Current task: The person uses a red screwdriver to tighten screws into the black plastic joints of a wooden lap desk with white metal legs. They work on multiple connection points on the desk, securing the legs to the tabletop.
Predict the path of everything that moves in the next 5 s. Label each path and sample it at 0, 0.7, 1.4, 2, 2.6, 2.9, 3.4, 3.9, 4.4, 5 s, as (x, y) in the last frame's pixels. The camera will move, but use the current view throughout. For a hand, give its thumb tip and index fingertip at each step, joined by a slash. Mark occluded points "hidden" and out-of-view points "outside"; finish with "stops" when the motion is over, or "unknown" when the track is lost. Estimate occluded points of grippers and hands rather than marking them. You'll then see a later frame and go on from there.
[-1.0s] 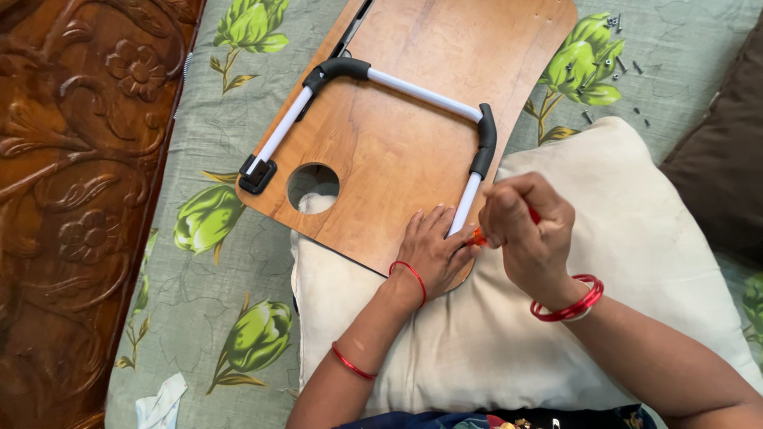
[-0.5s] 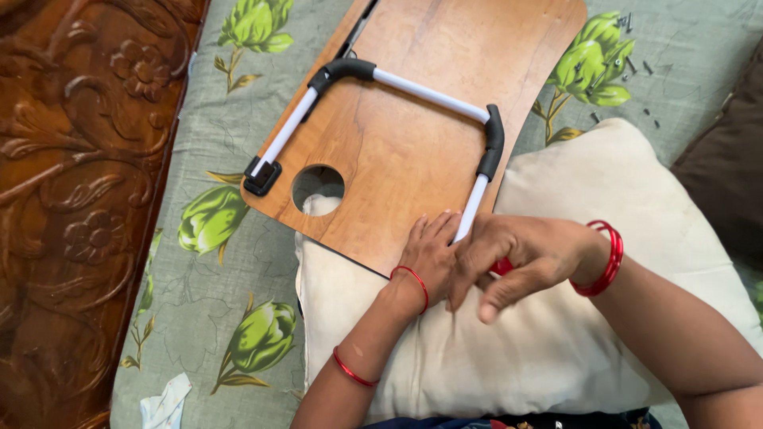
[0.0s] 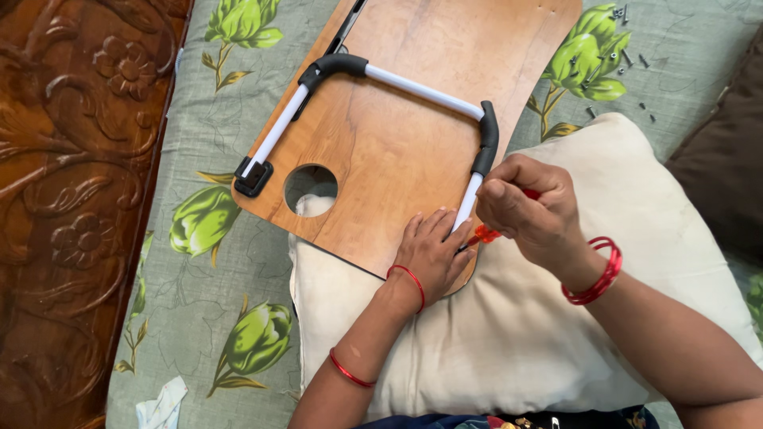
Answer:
red screwdriver: (495, 224) (705, 87) (636, 72) (638, 77) (588, 142) (519, 185) (519, 185) (508, 200) stops
small dark screw: hidden hidden hidden hidden (466, 149) (412, 203) (414, 206) (410, 212) (410, 209) (406, 207)
left hand: (471, 254)/(468, 222) (467, 254)/(459, 210) (477, 247)/(459, 207) (471, 250)/(456, 210) (435, 219)/(422, 192) (424, 213)/(412, 192) (417, 211)/(415, 205) (395, 207)/(408, 203) (396, 206)/(408, 202) (394, 206)/(401, 203)
right hand: (496, 189)/(492, 199) (657, 76)/(671, 65) (615, 60)/(623, 60) (614, 66)/(626, 64) (604, 125)/(592, 118) (525, 180)/(510, 172) (526, 179)/(511, 171) (504, 205)/(497, 189) stops

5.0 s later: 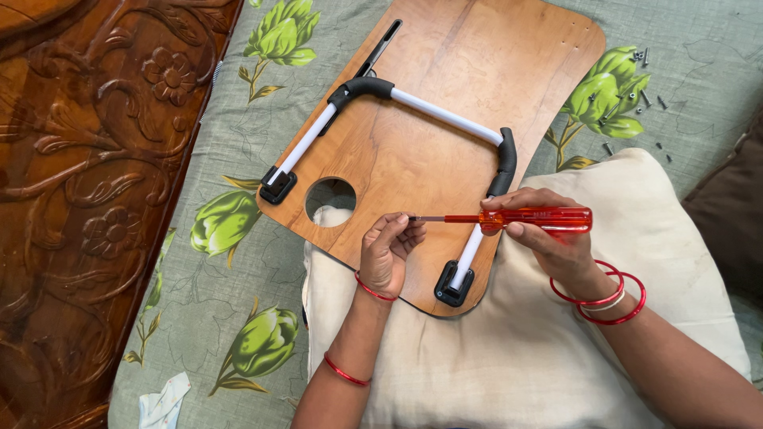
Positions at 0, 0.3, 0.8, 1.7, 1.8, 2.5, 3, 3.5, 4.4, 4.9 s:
red screwdriver: (510, 220) (506, 222) (505, 222) (515, 202) (528, 192) (496, 261) (508, 247) (548, 216) (513, 232) (491, 238)
small dark screw: (412, 219) (408, 215) (407, 217) (417, 217) (426, 218) (436, 291) (436, 288) (465, 269) (446, 274) (441, 273)
left hand: (402, 218)/(409, 217) (397, 217)/(402, 215) (396, 220)/(399, 216) (406, 221)/(416, 217) (399, 216)/(418, 215) (401, 218)/(422, 221) (418, 227)/(432, 227) (434, 238)/(439, 238) (436, 240)/(438, 243) (442, 244)/(442, 241)
right hand: (510, 226)/(505, 206) (506, 231)/(503, 209) (506, 231)/(502, 209) (513, 214)/(510, 184) (528, 200)/(525, 166) (481, 277)/(476, 247) (497, 262)/(493, 230) (534, 225)/(536, 196) (499, 246)/(497, 218) (472, 254)/(473, 241)

